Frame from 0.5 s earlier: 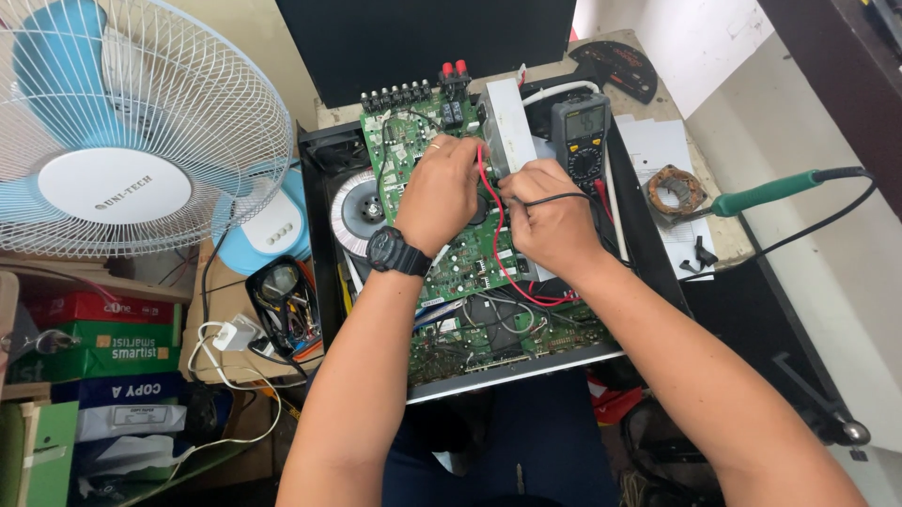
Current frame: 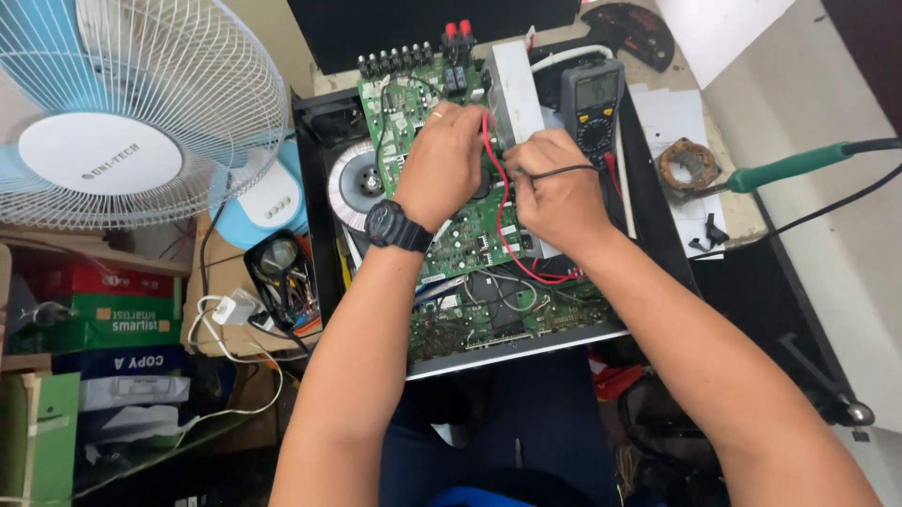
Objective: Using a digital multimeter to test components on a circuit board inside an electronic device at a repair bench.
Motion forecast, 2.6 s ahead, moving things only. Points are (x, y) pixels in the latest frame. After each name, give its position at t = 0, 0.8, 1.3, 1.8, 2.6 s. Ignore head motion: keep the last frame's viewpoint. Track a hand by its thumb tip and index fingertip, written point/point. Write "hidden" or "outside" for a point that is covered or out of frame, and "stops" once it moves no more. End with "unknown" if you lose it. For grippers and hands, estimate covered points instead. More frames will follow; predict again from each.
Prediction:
black multimeter test probe: (516, 169) (526, 145) (525, 133) (509, 124) (513, 122)
left hand: (477, 138)/(486, 127) (487, 150)/(501, 137) (485, 153)/(495, 151) (483, 153)/(493, 141) (481, 154)/(491, 141)
right hand: (519, 164)/(513, 172) (533, 145)/(536, 135) (517, 143)/(519, 128) (505, 140)/(513, 138) (505, 138)/(525, 143)

